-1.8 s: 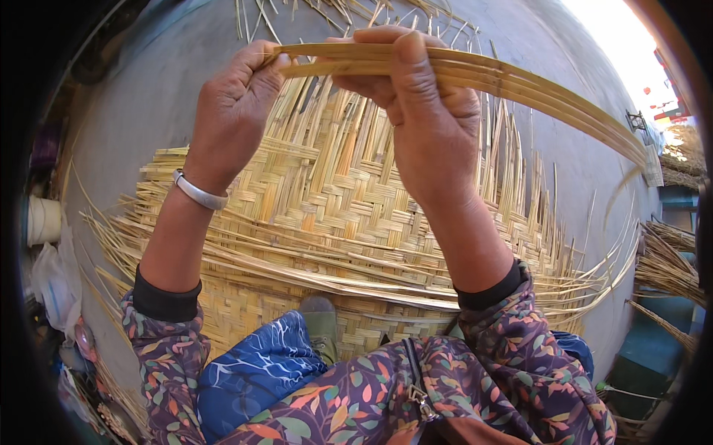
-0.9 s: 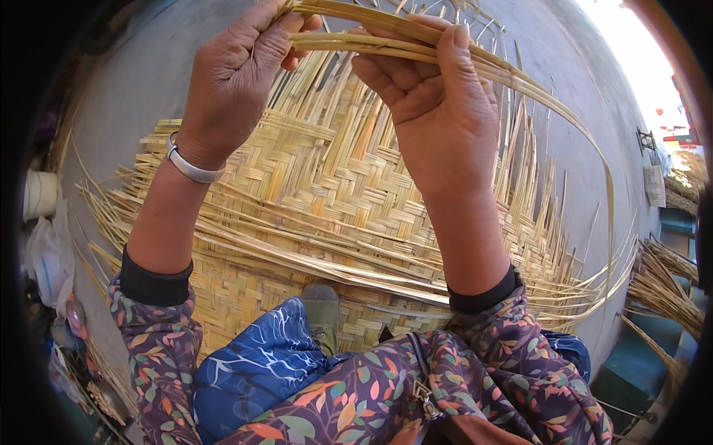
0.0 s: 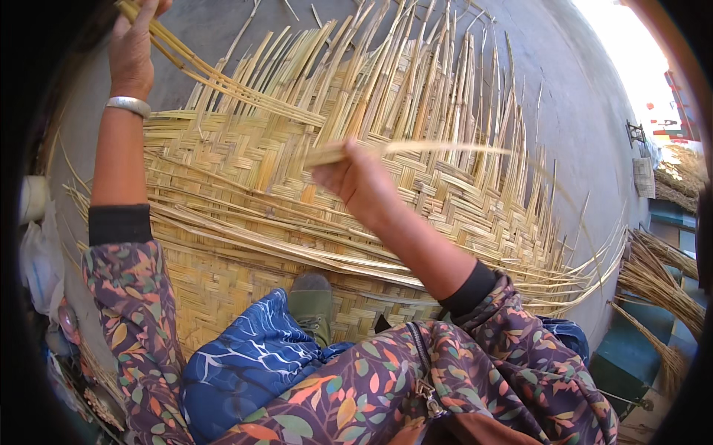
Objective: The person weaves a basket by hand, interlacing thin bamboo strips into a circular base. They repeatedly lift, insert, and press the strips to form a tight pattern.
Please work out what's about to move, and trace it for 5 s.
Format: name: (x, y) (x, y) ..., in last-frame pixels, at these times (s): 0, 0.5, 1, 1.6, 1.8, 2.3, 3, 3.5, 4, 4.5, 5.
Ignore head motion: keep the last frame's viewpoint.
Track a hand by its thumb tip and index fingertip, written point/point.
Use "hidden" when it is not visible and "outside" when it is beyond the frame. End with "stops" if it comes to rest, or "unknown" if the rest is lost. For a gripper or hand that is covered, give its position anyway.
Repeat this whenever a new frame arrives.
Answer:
short flat bamboo strips: (217, 81) (219, 103) (229, 97) (267, 61) (287, 54) (327, 48) (330, 53) (331, 59) (335, 48) (336, 47) (340, 65)
long flat bamboo strip: (435, 146) (407, 146) stops
left hand: outside (150, 89)/(162, 87) (172, 77)/(189, 80) (250, 79)/(257, 79) (274, 89)/(263, 79) (279, 77)/(277, 76) (263, 44)/(286, 68) (306, 72)/(306, 86) (315, 97)/(307, 99) (308, 95)/(306, 91) (318, 76)/(318, 83)
right hand: (352, 135)/(326, 148) (317, 122)/(324, 114) (302, 125)/(318, 125) (309, 118)/(320, 121) (315, 119)/(323, 119) (321, 118)/(332, 122) stops

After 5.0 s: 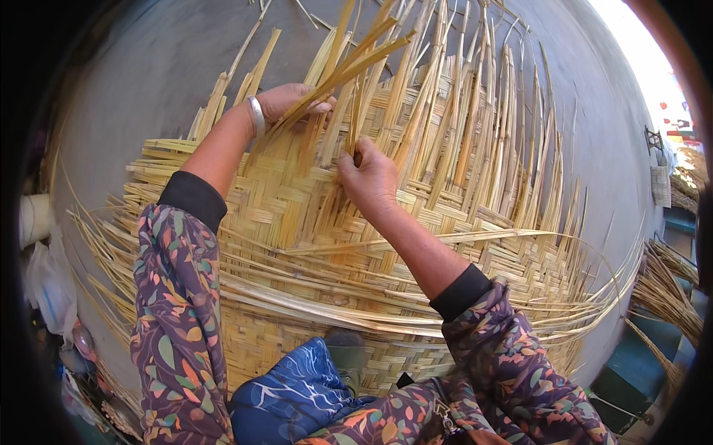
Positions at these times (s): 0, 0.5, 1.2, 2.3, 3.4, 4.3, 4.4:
short flat bamboo strips: (360, 89) (323, 76) (273, 85) (272, 81) (236, 103) (230, 140) (231, 140)
left hand: (335, 105)/(335, 111) (325, 101)/(326, 103) (219, 105)/(222, 103) (242, 117)/(242, 115) (202, 95)/(222, 83) (219, 129)/(214, 133) (217, 131)/(212, 135)
right hand: (343, 156)/(354, 161) (335, 159)/(344, 157) (335, 165)/(343, 162) (338, 166)/(348, 164) (335, 172)/(347, 166) (337, 161)/(344, 162) (339, 161)/(342, 161)

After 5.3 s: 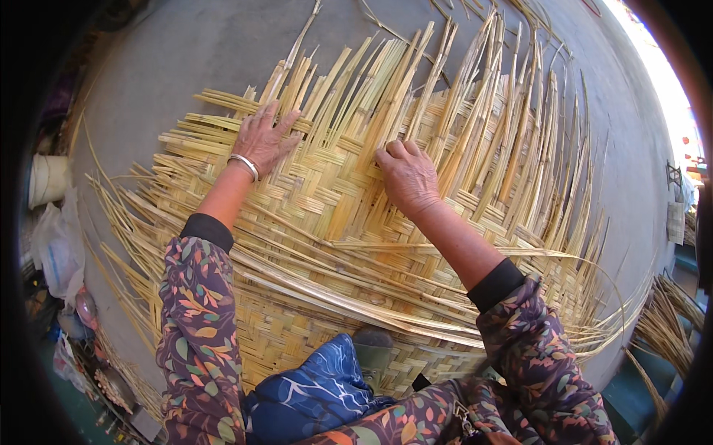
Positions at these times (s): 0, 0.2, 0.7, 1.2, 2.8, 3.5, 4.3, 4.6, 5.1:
short flat bamboo strips: (299, 125) (300, 126) (301, 132) (291, 124) (285, 132) (282, 132) (295, 134) (292, 134) (285, 137)
left hand: (294, 138)/(297, 109) (294, 140)/(299, 116) (289, 146)/(296, 120) (289, 109)/(280, 99) (297, 154)/(297, 142) (293, 153)/(299, 144) (285, 123)/(283, 116) (296, 106)/(291, 103) (268, 107)/(256, 108)
right hand: (390, 170)/(384, 160) (391, 171)/(385, 162) (389, 172)/(383, 159) (325, 149)/(312, 138) (309, 136)/(304, 134) (311, 135)/(304, 134) (322, 137)/(308, 131) (314, 136)/(303, 134) (320, 144)/(305, 132)

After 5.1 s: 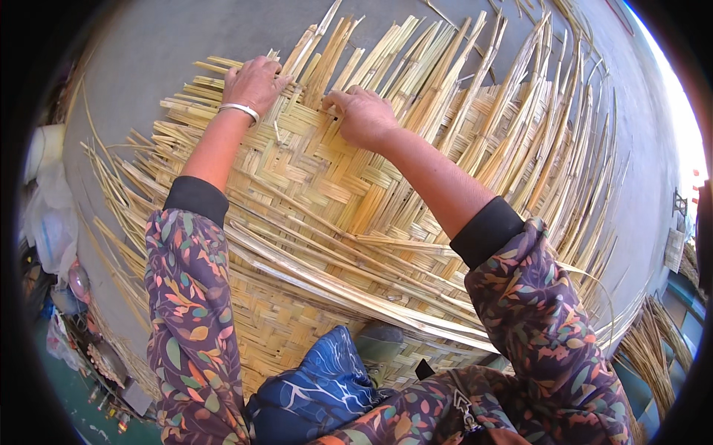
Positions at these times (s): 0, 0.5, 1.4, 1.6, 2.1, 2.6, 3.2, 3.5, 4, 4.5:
short flat bamboo strips: (301, 109) (302, 111) (309, 108) (387, 133) stops
long flat bamboo strip: (437, 247) (437, 247) (437, 247) (437, 247) (498, 245) (518, 266) (559, 222) (533, 267) (564, 243) (554, 239)
left hand: (289, 76)/(275, 75) (291, 85)/(269, 87) (278, 117)/(279, 100) (280, 120)/(279, 101) (395, 217)/(399, 212) (407, 222)/(415, 220) (341, 151)/(343, 146) (354, 95)/(356, 93) (443, 134)/(432, 122) (410, 166)/(410, 161)
right hand: (346, 122)/(329, 107) (349, 121)/(329, 104) (342, 133)/(329, 118) (399, 186)/(384, 163) (499, 245)/(499, 237) (464, 266)/(464, 244) (578, 246)/(586, 249) (543, 286)/(534, 293) (551, 247)/(543, 248) (541, 245)/(534, 246)

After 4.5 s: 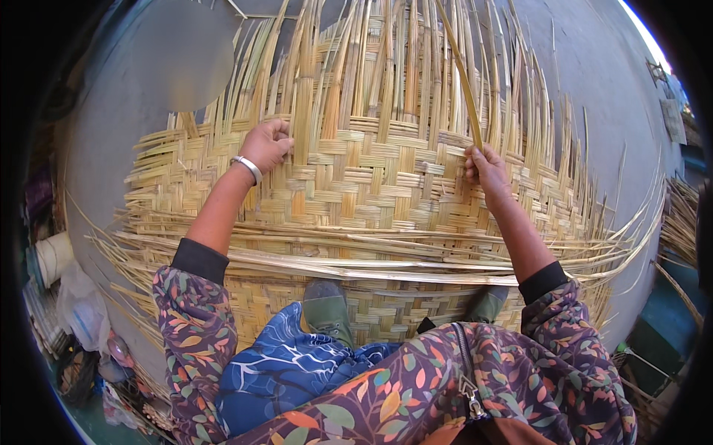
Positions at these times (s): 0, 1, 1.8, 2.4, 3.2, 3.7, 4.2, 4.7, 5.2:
long flat bamboo strip: (477, 133) (475, 134) (475, 135) (476, 135) (451, 118) (455, 114) (456, 111) (457, 112) (450, 96)
left hand: (292, 142)/(291, 138) (291, 161)/(285, 156) (297, 149)/(293, 150) (298, 95)/(297, 94) (306, 64)/(315, 79) (320, 53)/(331, 66) (350, 73)/(342, 71) (338, 42)/(346, 47) (368, 18)/(392, 33)
right hand: (473, 149)/(466, 154) (472, 148)/(465, 153) (472, 149)/(465, 153) (472, 150)/(465, 154) (436, 74)/(432, 73) (439, 68)/(435, 65) (439, 70)/(427, 73) (435, 64)/(424, 70) (434, 70)/(422, 66)

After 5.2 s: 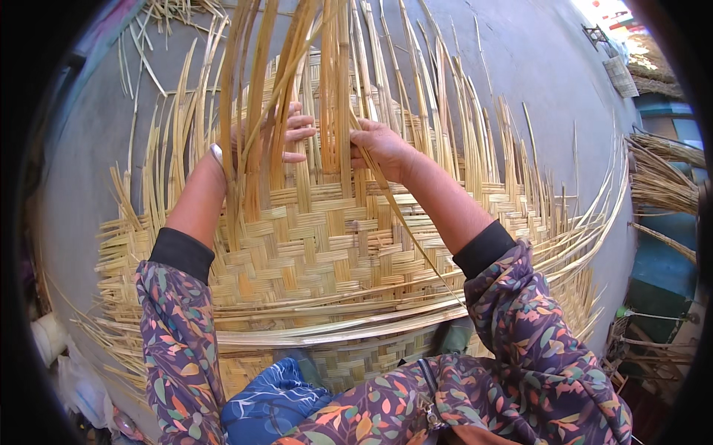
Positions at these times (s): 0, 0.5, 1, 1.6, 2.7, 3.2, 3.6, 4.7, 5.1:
long flat bamboo strip: (365, 154) (354, 137) (354, 139) (360, 153) (340, 174) (321, 174) (323, 176) (336, 177) (336, 179)
left hand: (277, 101)/(305, 105) (232, 104)/(248, 94) (244, 89)/(254, 84) (200, 103)/(216, 115) (205, 179)/(204, 184) (233, 169)/(222, 167) (231, 173)/(217, 181) (223, 191)/(207, 199) (227, 196)/(209, 207)
right hand: (346, 133)/(337, 130) (347, 153)/(335, 146) (350, 155)/(338, 151) (368, 158)/(378, 165) (358, 169)/(374, 175) (365, 169)/(380, 174) (366, 170)/(381, 173) (357, 176)/(371, 179) (357, 180)/(372, 184)

